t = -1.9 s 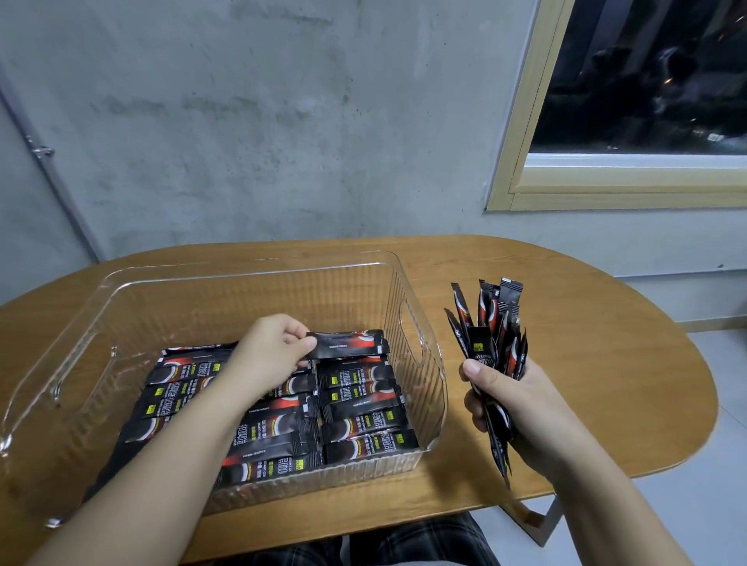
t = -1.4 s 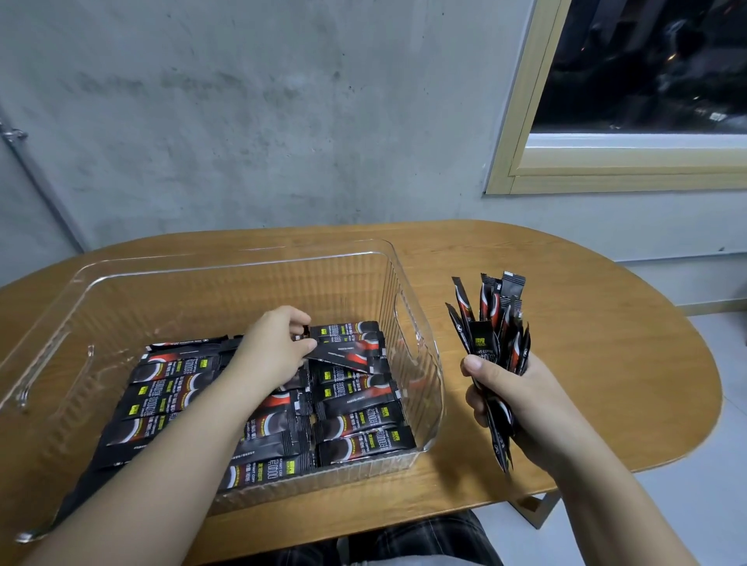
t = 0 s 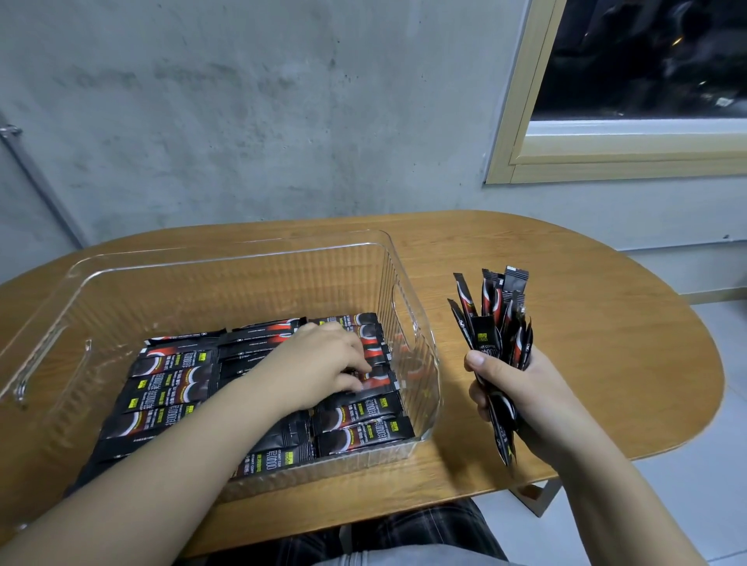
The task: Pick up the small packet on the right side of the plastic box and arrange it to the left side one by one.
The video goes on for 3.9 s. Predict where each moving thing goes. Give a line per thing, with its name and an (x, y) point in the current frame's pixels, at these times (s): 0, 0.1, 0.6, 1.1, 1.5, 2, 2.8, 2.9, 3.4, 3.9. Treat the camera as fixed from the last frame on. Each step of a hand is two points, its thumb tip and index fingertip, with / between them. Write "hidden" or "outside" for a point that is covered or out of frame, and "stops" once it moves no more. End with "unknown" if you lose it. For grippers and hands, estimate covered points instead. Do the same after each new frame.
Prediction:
bunch of black coffee stick packets: (497, 350) (497, 351) (498, 351) (489, 368) (485, 372) (514, 360) (502, 374) (498, 377) (508, 376) (506, 374)
black coffee stick packet: (364, 369) (368, 371) (372, 376) (361, 381) (348, 389) hidden hidden hidden hidden hidden
black coffee stick packet: hidden hidden hidden (453, 373) (422, 353) (353, 376) (359, 379) hidden hidden hidden
black coffee stick packet: hidden hidden hidden hidden hidden (475, 342) (461, 364) (456, 376) (345, 363) (357, 387)
left hand: (372, 378)/(382, 358) (371, 389)/(383, 369) (362, 390)/(379, 377) (443, 344)/(455, 332) (377, 313)/(375, 316) (338, 367)/(333, 364) (395, 350)/(389, 325) (424, 368)/(432, 338) (311, 346)/(316, 352) (315, 363)/(321, 377)
right hand: (463, 362)/(474, 354) (464, 364)/(474, 354) (463, 365)/(472, 356) (461, 409)/(456, 389) (461, 415)/(462, 401) (482, 390)/(478, 369) (479, 415)/(474, 407) (472, 423)/(469, 410) (480, 418)/(467, 397) (478, 413)/(470, 397)

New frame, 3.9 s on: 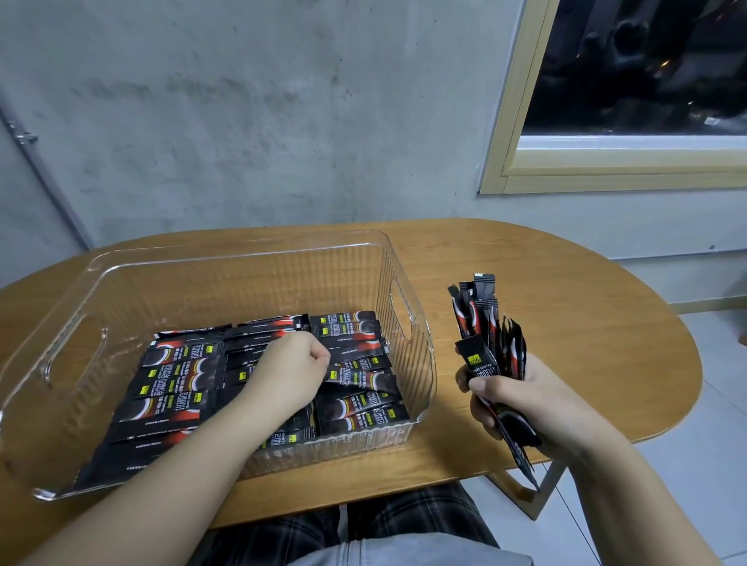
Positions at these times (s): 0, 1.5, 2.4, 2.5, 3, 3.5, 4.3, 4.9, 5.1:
bunch of black coffee stick packets: (494, 357) (484, 370) (502, 363) (501, 364) (490, 372) (476, 398) (521, 369) (508, 361) (499, 354)
black coffee stick packet: (461, 319) (446, 339) (366, 393) (368, 394) (362, 400) (362, 400) hidden hidden hidden
black coffee stick packet: hidden hidden hidden hidden hidden (436, 356) (344, 405) (364, 417) (364, 417)
black coffee stick packet: hidden hidden hidden hidden hidden (448, 355) (346, 385) (346, 356) (331, 309)
black coffee stick packet: hidden hidden hidden hidden hidden hidden (500, 360) (491, 353) (482, 346)
left hand: (317, 354)/(323, 366) (421, 328)/(427, 302) (344, 386)/(338, 390) (344, 390)/(342, 393) (386, 348)/(385, 337) (431, 331)/(449, 322) (310, 379)/(323, 371) (319, 357)/(318, 357) (305, 315)/(304, 313)
right hand: (467, 391)/(462, 381) (463, 408)/(458, 394) (471, 395)/(469, 381) (473, 395)/(471, 384) (471, 411)/(465, 401) (453, 434)/(450, 423) (481, 384)/(483, 366) (474, 373)/(476, 363) (466, 366)/(469, 356)

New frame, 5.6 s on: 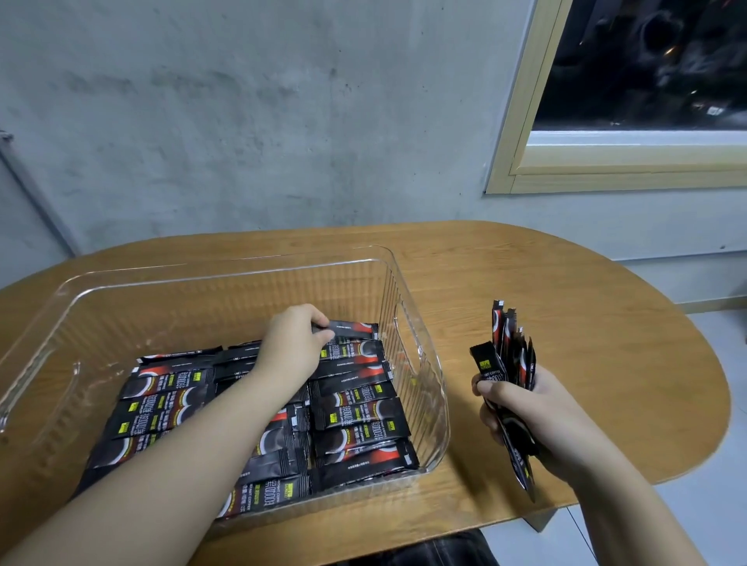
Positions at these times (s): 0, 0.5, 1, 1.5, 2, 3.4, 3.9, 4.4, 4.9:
bunch of black coffee stick packets: (509, 378) (513, 384) (514, 388) (516, 391) (521, 399) (512, 348) (515, 355) (527, 352) (512, 335)
black coffee stick packet: (347, 329) (351, 336) (338, 342) (338, 342) (338, 342) hidden hidden hidden hidden
black coffee stick packet: (490, 370) (492, 376) (494, 380) (494, 382) (493, 392) (346, 341) (358, 344) hidden hidden
black coffee stick packet: hidden hidden hidden hidden (505, 483) (501, 423) (505, 426) (479, 400) (428, 387)
black coffee stick packet: hidden hidden hidden hidden hidden hidden hidden (515, 425) (461, 406)
black coffee stick packet: hidden hidden hidden hidden hidden (482, 303) (487, 309) (508, 306) (492, 290)
left hand: (328, 324)/(325, 320) (334, 334)/(333, 327) (364, 437)/(369, 422) (364, 439)/(380, 431) (481, 399)/(493, 356) (314, 331)/(322, 337) (349, 347)/(353, 323) (397, 332)/(400, 327) (444, 366)/(442, 350)
right hand: (476, 393)/(476, 387) (477, 400)/(479, 386) (477, 401)/(479, 389) (485, 407)/(481, 396) (476, 417)/(474, 388) (466, 346)/(489, 344) (470, 351)/(492, 349) (481, 352)/(490, 335) (453, 334)/(464, 325)

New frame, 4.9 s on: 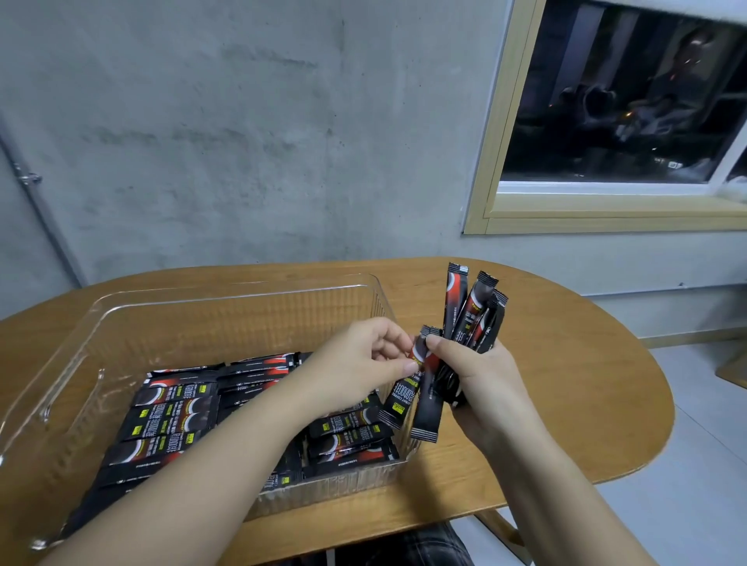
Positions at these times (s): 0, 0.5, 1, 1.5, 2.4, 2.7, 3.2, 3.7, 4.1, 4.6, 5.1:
bunch of black coffee stick packets: (470, 338) (483, 352) (488, 354) (489, 357) (491, 346) (476, 347) (476, 366) (469, 363) (454, 363) (460, 355) (481, 362)
black coffee stick packet: (405, 383) (323, 356) (346, 371) (353, 373) hidden hidden hidden hidden hidden hidden hidden
black coffee stick packet: (430, 393) (453, 408) (460, 406) (461, 408) (435, 389) (374, 346) (348, 378) (347, 385) hidden hidden hidden
black coffee stick packet: (454, 303) (469, 320) (475, 320) (477, 322) (478, 306) (459, 314) (440, 336) (412, 348) (402, 360) (377, 365) (346, 399)
black coffee stick packet: hidden hidden hidden hidden hidden hidden hidden hidden hidden (431, 336) (458, 338)
black coffee stick packet: hidden hidden hidden hidden hidden hidden hidden (454, 332) (430, 335) (447, 325) (476, 328)
left hand: (418, 366)/(416, 352) (305, 345)/(303, 334) (332, 352)/(324, 347) (347, 378)/(355, 359) (428, 377)/(429, 372) (373, 361)/(374, 352) (353, 383)/(347, 365) (362, 361)/(357, 326) (380, 364)/(390, 330) (361, 368)/(373, 350) (340, 396)/(335, 374)
right hand: (424, 339)/(433, 331) (444, 353)/(445, 346) (449, 354)/(452, 347) (451, 357)/(454, 350) (444, 338)/(439, 342) (432, 347)/(437, 341) (443, 359)/(450, 370) (434, 365)/(443, 371) (420, 377)/(443, 385) (426, 356)/(443, 369) (448, 349)/(453, 362)

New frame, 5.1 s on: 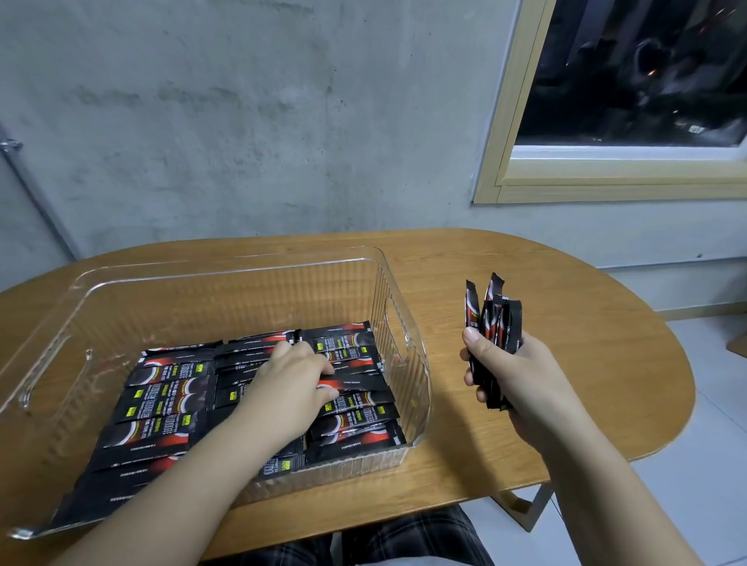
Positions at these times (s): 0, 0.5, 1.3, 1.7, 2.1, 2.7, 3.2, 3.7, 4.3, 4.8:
bunch of black coffee stick packets: (496, 343) (493, 345) (501, 348) (494, 358) (504, 357) (471, 390) (508, 361) (503, 363) (499, 365) (491, 371)
black coffee stick packet: (472, 317) (434, 335) (349, 349) (352, 393) (354, 394) (365, 402) hidden hidden hidden hidden
black coffee stick packet: (491, 306) (474, 310) (485, 311) (472, 320) (479, 315) (419, 371) (346, 404) (358, 420) (365, 420) (370, 418)
left hand: (343, 376)/(337, 353) (359, 372)/(345, 361) (332, 364)/(333, 349) (346, 393)/(339, 377) (352, 401)/(343, 377) (413, 368)/(428, 322) (338, 405)/(337, 380) (362, 430)/(352, 403) (362, 423)/(358, 413) (373, 414)/(350, 411)
right hand: (460, 329)/(465, 343) (450, 349)/(453, 345) (459, 344)/(457, 346) (461, 343)/(471, 351) (468, 349)/(462, 356) (422, 402)/(445, 410) (461, 348)/(465, 355) (463, 350)/(466, 356) (460, 350)/(464, 355) (466, 357)/(472, 364)

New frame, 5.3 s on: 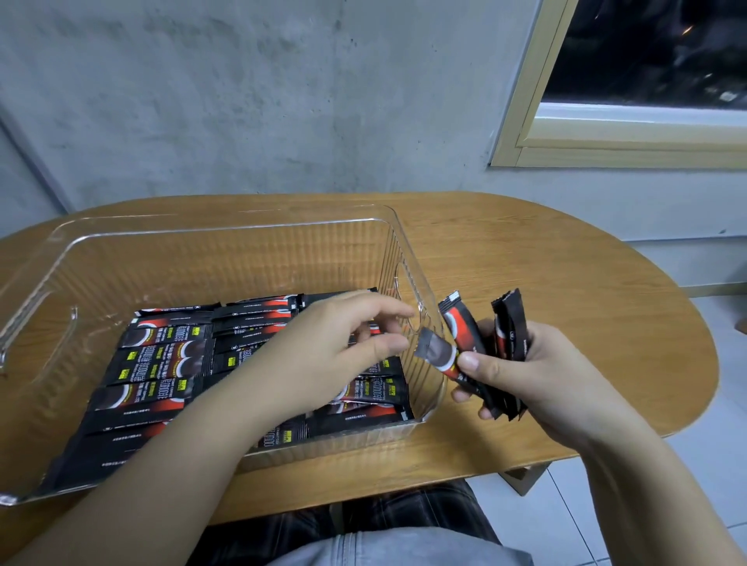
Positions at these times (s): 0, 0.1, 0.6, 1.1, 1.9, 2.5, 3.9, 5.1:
bunch of black coffee stick packets: (502, 355) (493, 356) (503, 350) (521, 339) (503, 341) (508, 341) (523, 345) (407, 239)
black coffee stick packet: (452, 363) (440, 368) (417, 371) (359, 412) (362, 415) stops
black coffee stick packet: (466, 335) (458, 337) (475, 332) (492, 324) (473, 328) (480, 329) (491, 331) (338, 337)
left hand: (404, 335)/(425, 315) (410, 343)/(439, 339) (365, 351)/(379, 350) (316, 396)/(317, 413) (335, 384)/(334, 376) (340, 385)/(319, 382) (376, 361)/(365, 357) (298, 321)/(309, 326)
right hand: (446, 365)/(452, 355) (451, 367)/(442, 354) (462, 348)/(455, 350) (484, 332)/(479, 325) (466, 332)/(463, 327) (473, 336)/(471, 328) (482, 332)/(481, 328) (380, 188)/(408, 230)

